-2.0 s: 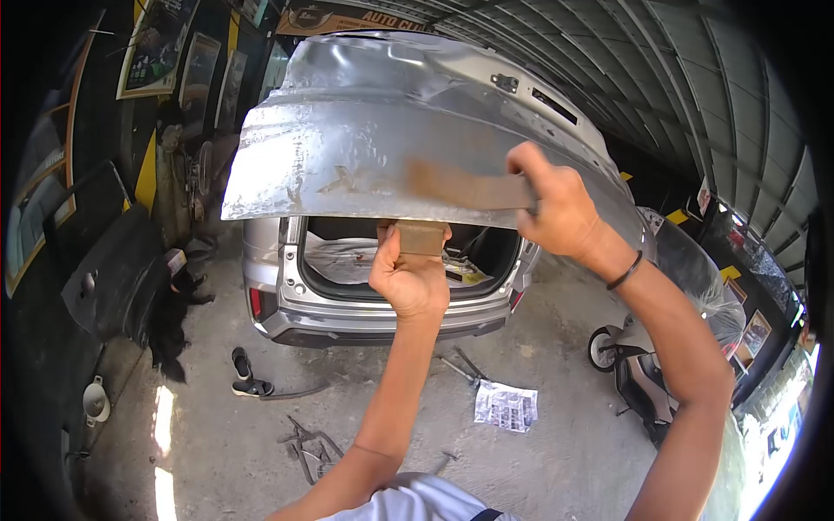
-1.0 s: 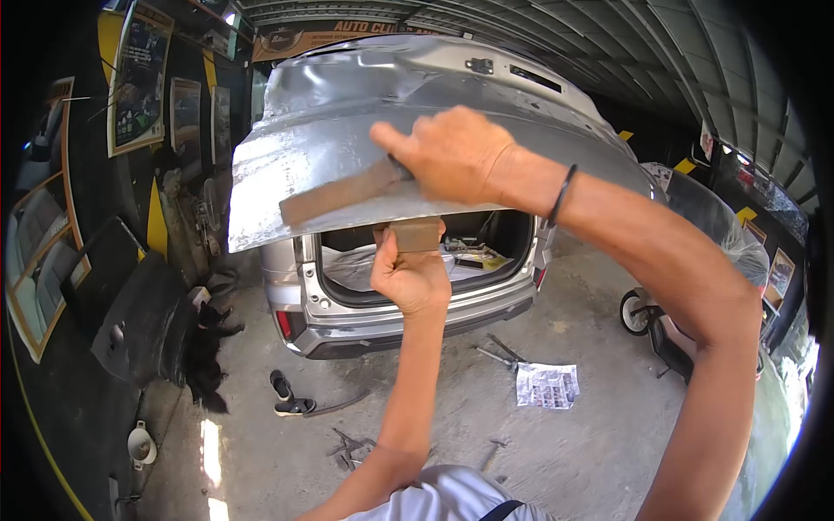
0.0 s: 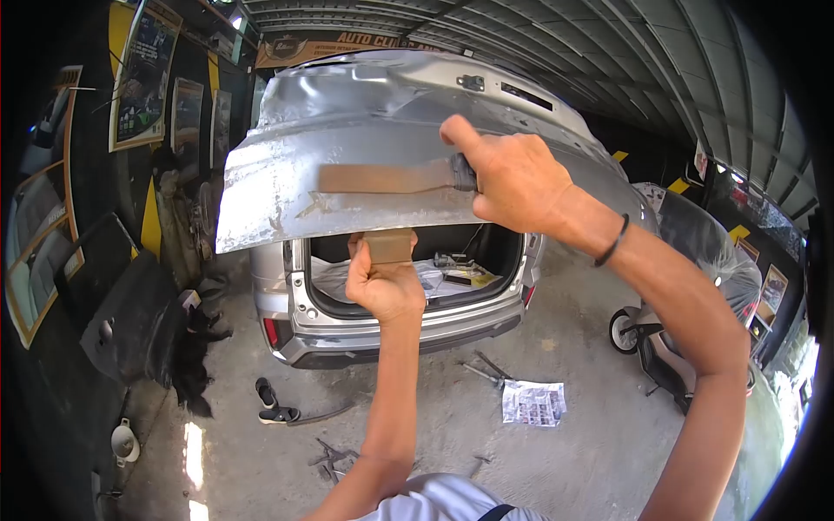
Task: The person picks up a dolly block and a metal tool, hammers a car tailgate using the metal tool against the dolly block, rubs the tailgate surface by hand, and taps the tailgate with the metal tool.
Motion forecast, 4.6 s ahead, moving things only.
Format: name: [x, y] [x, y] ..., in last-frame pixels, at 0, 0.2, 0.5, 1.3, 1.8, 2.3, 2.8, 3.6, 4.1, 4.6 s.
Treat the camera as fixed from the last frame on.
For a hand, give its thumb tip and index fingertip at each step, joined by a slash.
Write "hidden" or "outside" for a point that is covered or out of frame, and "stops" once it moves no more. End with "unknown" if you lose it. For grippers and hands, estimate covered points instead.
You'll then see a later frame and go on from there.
metal dolly block: [390, 249] [393, 247] [400, 248] [474, 237] [462, 243] [333, 255] [285, 259] [294, 259] [298, 255] [303, 254]
flat bent metal slapper tool: [395, 177] [402, 207] [433, 211] [520, 180] [513, 196] [378, 212] [262, 159] [286, 202] [270, 110] [270, 170]
left hand: [361, 234]/[361, 215] [363, 240]/[368, 217] [370, 242]/[377, 213] [452, 233]/[447, 212] [427, 246]/[435, 218] [285, 269]/[311, 226] [243, 266]/[269, 235] [256, 262]/[281, 233] [265, 255]/[282, 230] [266, 257]/[284, 230]
right hand: [486, 187]/[456, 139] [476, 200]/[451, 164] [504, 204]/[485, 170] [560, 206]/[563, 164] [564, 200]/[551, 171] [448, 186]/[424, 148] [318, 171]/[293, 127] [355, 185]/[319, 148] [314, 151]/[299, 103] [349, 143]/[310, 119]

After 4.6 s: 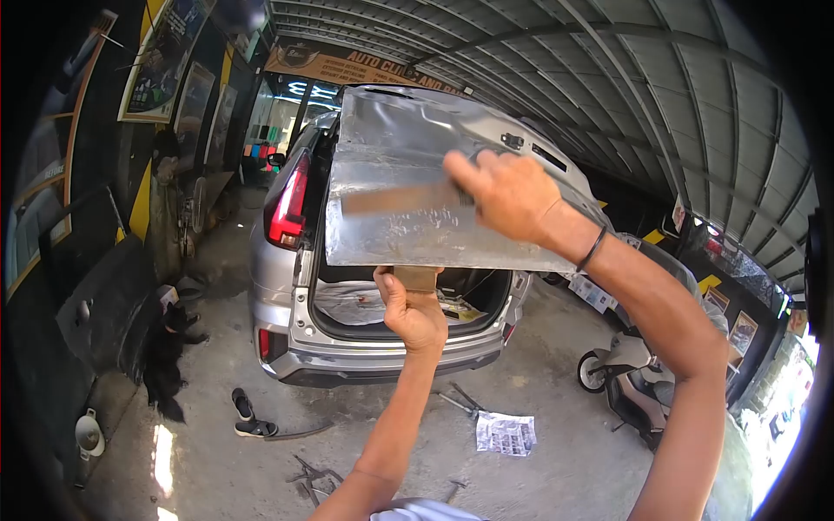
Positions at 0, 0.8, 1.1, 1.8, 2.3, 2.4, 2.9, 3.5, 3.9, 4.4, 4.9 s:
metal dolly block: [416, 279] [418, 281] [420, 278] [430, 281] [429, 281] [422, 280] [422, 281] [437, 280] [448, 281] [453, 281] [457, 282]
flat bent metal slapper tool: [405, 198] [398, 227] [398, 197] [443, 231] [526, 190] [456, 238] [502, 211] [458, 231] [491, 242] [483, 200] [486, 238]
left hand: [378, 276]/[393, 254] [382, 280]/[394, 253] [386, 276]/[394, 254] [397, 281]/[407, 251] [394, 278]/[405, 252] [391, 283]/[402, 258] [390, 279]/[397, 253] [406, 278]/[412, 256] [416, 278]/[423, 254] [424, 275]/[428, 252] [428, 277]/[436, 257]
right hand: [485, 197]/[461, 169] [468, 215]/[459, 189] [466, 210]/[463, 184] [512, 233]/[502, 211] [507, 239]/[512, 203] [515, 238]/[500, 209] [504, 239]/[505, 196] [522, 249]/[515, 202] [530, 251]/[522, 218] [528, 229]/[519, 192] [538, 255]/[526, 224]

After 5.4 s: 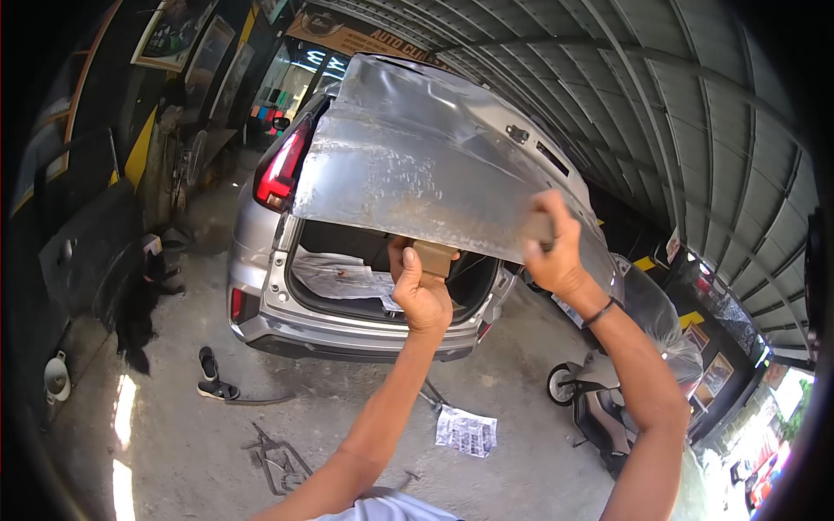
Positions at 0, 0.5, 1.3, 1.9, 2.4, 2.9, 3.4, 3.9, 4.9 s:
metal dolly block: [433, 259] [380, 251] [318, 241] [326, 241] [317, 235] [330, 238] [326, 234] [320, 238] [346, 242]
flat bent metal slapper tool: [534, 224] [431, 194] [357, 208] [336, 171] [349, 163] [360, 200] [383, 140] [379, 209] [428, 137]
left hand: [401, 248]/[414, 229] [342, 245]/[358, 219] [276, 228]/[304, 204] [285, 228]/[313, 208] [277, 214]/[306, 186] [286, 219]/[314, 194] [281, 218]/[314, 194] [281, 220]/[308, 196] [305, 235]/[329, 204]
right hand: [529, 236]/[534, 201] [499, 217]/[491, 174] [440, 203]/[429, 153] [390, 196]/[392, 142] [435, 182]/[424, 134] [439, 221]/[434, 191] [456, 182]/[461, 148] [470, 207]/[458, 179] [478, 194]/[474, 161]

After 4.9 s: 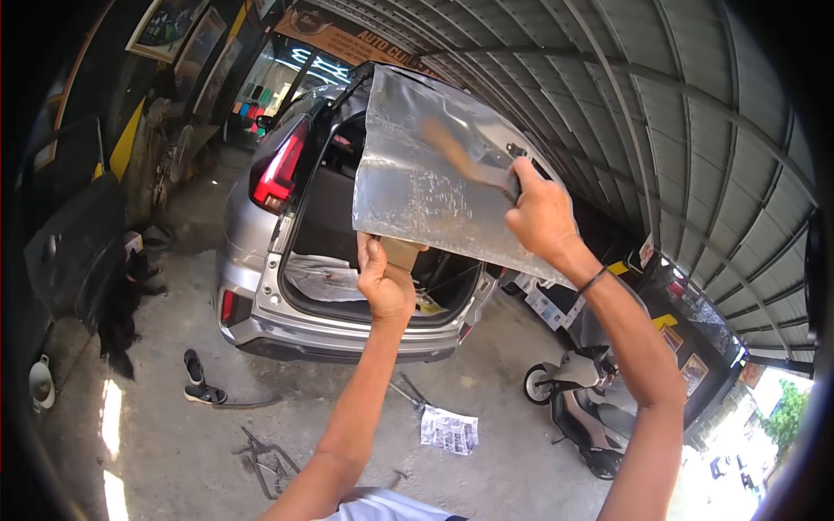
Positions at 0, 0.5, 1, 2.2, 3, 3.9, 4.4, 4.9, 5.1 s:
metal dolly block: [399, 254] [399, 258] [382, 253] [378, 262] [370, 247] hidden hidden [370, 465] [389, 448]
flat bent metal slapper tool: [469, 164] [440, 222] [489, 169] [407, 245] [422, 216] hidden hidden [444, 448] [469, 415]
left hand: [363, 246]/[379, 218] [369, 246]/[380, 223] [346, 236]/[361, 214] [342, 239]/[361, 218] [339, 232]/[355, 206] [403, 451]/[401, 452] [374, 483]/[371, 484] [365, 456]/[374, 461] [381, 440]/[385, 440]
right hand: [507, 216]/[508, 190] [499, 236]/[498, 215] [500, 218]/[517, 195] [482, 251]/[480, 224] [475, 235]/[477, 223] outside [462, 513]/[459, 509] [457, 463]/[455, 464] [481, 426]/[475, 426]

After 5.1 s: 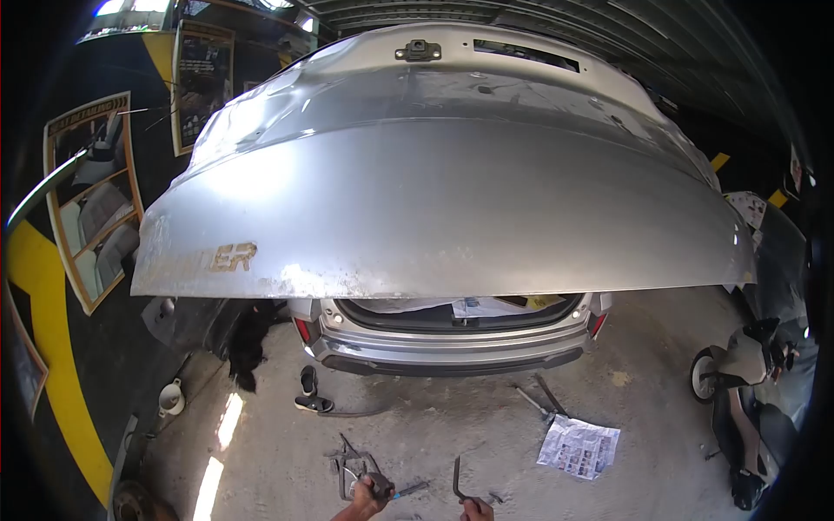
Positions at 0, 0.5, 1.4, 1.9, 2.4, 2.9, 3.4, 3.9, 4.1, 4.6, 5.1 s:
metal dolly block: [379, 486] [426, 364] [404, 308] [383, 310] [359, 314] [323, 314] [306, 314] [314, 309] [312, 312] [343, 311] [353, 310]
flat bent metal slapper tool: [457, 482] [583, 319] [393, 125] [345, 205] [321, 243] [300, 153] [246, 253] [260, 258] [252, 200] [357, 234] [359, 225]
left hand: [373, 475]/[378, 476] [408, 368]/[415, 351] [389, 288]/[383, 265] [362, 292]/[364, 267] [328, 294]/[341, 272] [297, 302]/[311, 278] [279, 298]/[296, 270] [286, 297]/[299, 266] [284, 299]/[297, 269] [313, 297]/[326, 268] [336, 296]/[344, 267]
right hand: [466, 503]/[461, 500] [625, 419]/[641, 316] [475, 238]/[468, 144] [435, 274]/[403, 200] [400, 311]/[371, 248] [370, 266]/[345, 194] [305, 303]/[281, 245] [318, 313]/[319, 255] [328, 298]/[325, 236] [430, 289]/[436, 230] [423, 303]/[424, 243]

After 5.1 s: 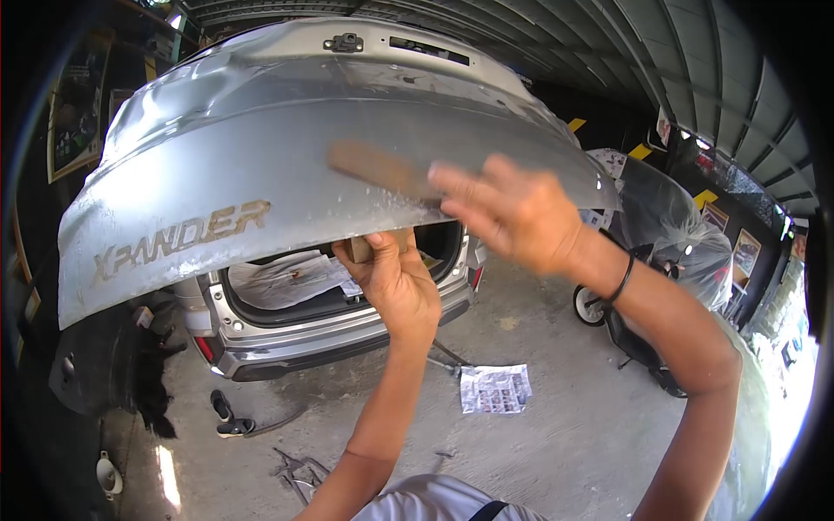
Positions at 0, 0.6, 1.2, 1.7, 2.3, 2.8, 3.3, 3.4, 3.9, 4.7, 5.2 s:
metal dolly block: [375, 245] [381, 246] [405, 241] [422, 240] [495, 394] [397, 476] outside outside hidden hidden hidden
flat bent metal slapper tool: [391, 171] [423, 175] [460, 180] [492, 146] [476, 361] [401, 453] [330, 507] [327, 513] outside hidden hidden
left hand: [367, 231]/[352, 215] [395, 228]/[365, 216] [420, 224]/[389, 214] [438, 227]/[404, 215] [490, 393]/[472, 354] [368, 463]/[381, 450] [311, 508]/[316, 506] [306, 513]/[315, 511] outside [411, 494]/[417, 498] [435, 476]/[443, 479]
right hand: [454, 216]/[445, 179] [481, 215]/[463, 181] [520, 194]/[513, 158] [538, 200]/[528, 157] [511, 372]/[500, 340] [480, 274]/[446, 162] [160, 306]/[132, 182] [122, 315]/[103, 198] [173, 278]/[157, 172] [514, 260]/[481, 162] [533, 263]/[525, 185]

